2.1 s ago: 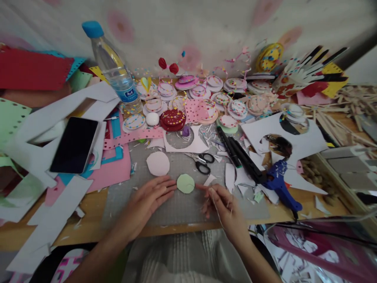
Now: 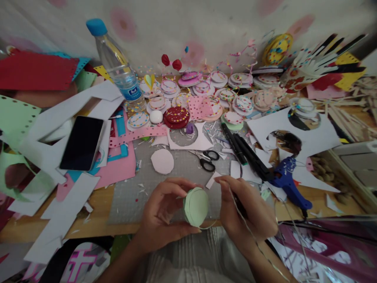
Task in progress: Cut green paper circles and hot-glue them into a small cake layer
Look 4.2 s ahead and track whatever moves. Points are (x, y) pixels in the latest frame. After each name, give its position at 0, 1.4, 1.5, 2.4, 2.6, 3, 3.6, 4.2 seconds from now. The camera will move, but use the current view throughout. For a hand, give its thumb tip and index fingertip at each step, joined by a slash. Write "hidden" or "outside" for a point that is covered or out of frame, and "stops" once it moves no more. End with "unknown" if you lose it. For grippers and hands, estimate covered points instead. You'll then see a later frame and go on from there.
light green layered paper disc: (196, 207) (196, 207) (196, 207) (194, 207) (196, 205) (198, 195) (198, 193) (195, 194)
thin pale paper string: (242, 220) (232, 233) (234, 235) (245, 233) (245, 229) (226, 228) (223, 227) (214, 227)
left hand: (199, 232)/(185, 198) (200, 237)/(185, 194) (200, 237)/(186, 195) (198, 235)/(187, 186) (198, 231)/(183, 180) (176, 197)/(189, 183) (190, 187)/(194, 185) (186, 187)/(190, 185)
right hand: (223, 185)/(215, 181) (218, 185)/(209, 183) (217, 185)/(209, 183) (207, 184)/(205, 189) (204, 183)/(201, 188) (208, 182)/(208, 184) (210, 186)/(209, 186) (208, 190)/(205, 189)

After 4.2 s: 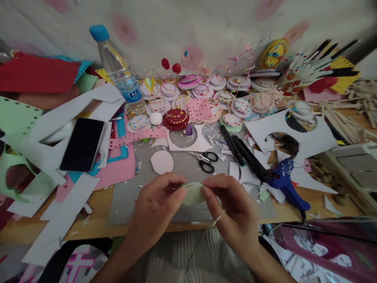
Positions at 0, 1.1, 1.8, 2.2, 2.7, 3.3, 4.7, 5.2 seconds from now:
light green layered paper disc: (194, 194) (203, 195) (202, 195) (202, 193) (203, 192) (199, 192) (178, 204) (176, 196)
thin pale paper string: (212, 226) (218, 220) (216, 224) (216, 222) (218, 223) (220, 224) (222, 212) (212, 209)
black smartphone: (82, 145) (78, 141) (81, 143) (83, 142) (84, 140) (82, 139) (70, 148) (70, 148)
left hand: (185, 188)/(189, 186) (104, 135)/(76, 124) (105, 133)/(74, 125) (104, 133)/(73, 126) (108, 131)/(72, 126) (108, 139)/(87, 127) (173, 230)/(177, 183) (173, 209)/(181, 176)
right hand: (207, 190)/(204, 190) (211, 187)/(210, 188) (211, 186)/(209, 187) (210, 186)/(209, 187) (211, 183)/(210, 184) (209, 180)/(208, 183) (196, 195)/(199, 198) (199, 194)/(201, 196)

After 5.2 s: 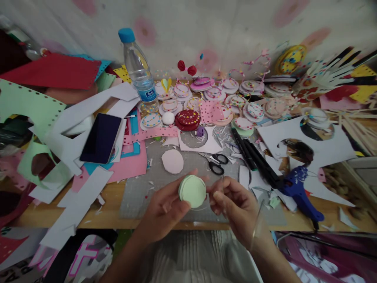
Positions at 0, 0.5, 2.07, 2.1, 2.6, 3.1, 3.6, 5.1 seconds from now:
light green layered paper disc: (193, 192) (207, 181) (206, 189) (204, 190) (192, 201) (179, 190) (197, 203) (199, 209)
thin pale paper string: (227, 208) (231, 198) (236, 226) (233, 225) (233, 207) (208, 196) (238, 222) (241, 219)
left hand: (190, 204)/(198, 174) (115, 133)/(92, 119) (145, 160)/(146, 146) (151, 172)/(157, 153) (190, 219)/(193, 179) (179, 205)/(179, 169) (200, 228)/(200, 177) (198, 241)/(205, 184)
right hand: (214, 193)/(215, 195) (219, 190)/(220, 197) (240, 201)/(235, 208) (238, 201)/(234, 208) (228, 198)/(220, 208) unknown

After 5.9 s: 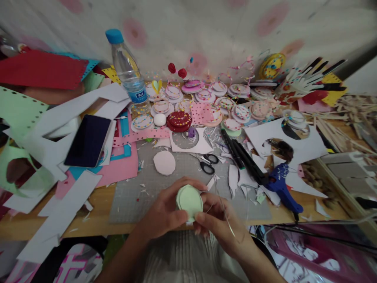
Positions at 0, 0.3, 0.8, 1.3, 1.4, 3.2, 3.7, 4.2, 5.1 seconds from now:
light green layered paper disc: (190, 203) (196, 194) (193, 189) (197, 202) (198, 203) (182, 190) (182, 192) (188, 196) (190, 197)
thin pale paper string: (227, 219) (232, 231) (206, 220) (236, 258) (239, 250) (199, 214) (198, 216) (203, 229) (205, 233)
blue hot glue gun: (280, 186) (280, 186) (280, 186) (280, 186) (280, 186) (281, 186) (345, 189) (313, 198) (241, 217)
left hand: (188, 215)/(204, 191) (196, 201)/(202, 181) (184, 189)/(187, 194) (189, 202)/(192, 207) (189, 203)/(194, 208) (177, 189)/(171, 187) (174, 189)/(167, 187) (177, 194)/(170, 191) (181, 196)/(176, 193)
right hand: (194, 216)/(194, 214) (195, 206)/(199, 209) (191, 211)/(192, 203) (204, 195)/(199, 196) (203, 194)/(199, 199) (279, 198)/(292, 188) (312, 197)/(324, 188) unknown

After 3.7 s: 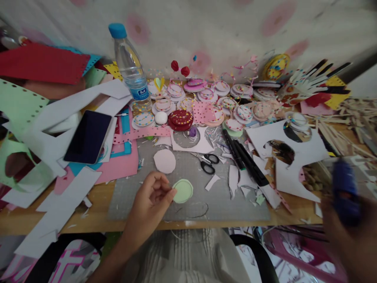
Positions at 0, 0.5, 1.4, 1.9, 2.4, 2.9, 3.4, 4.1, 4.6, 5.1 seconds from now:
light green layered paper disc: (182, 191) (188, 195) stops
thin pale paper string: (197, 215) (203, 229) (205, 233) (208, 231) (215, 231) (216, 232) (214, 232) (209, 232) (214, 241) (216, 241)
blue hot glue gun: (346, 193) (317, 199) (241, 218) (241, 217) (240, 219) (241, 220) (241, 221) (246, 219) (248, 219) (248, 223)
left hand: (174, 188)/(167, 185) (177, 193)/(170, 190) (181, 195)/(177, 192) (181, 194)/(176, 192) (180, 195)/(176, 194) (180, 196)/(175, 194) (180, 195)/(176, 194) (178, 194)/(173, 193) (177, 196)/(175, 194) (178, 197)/(176, 196)

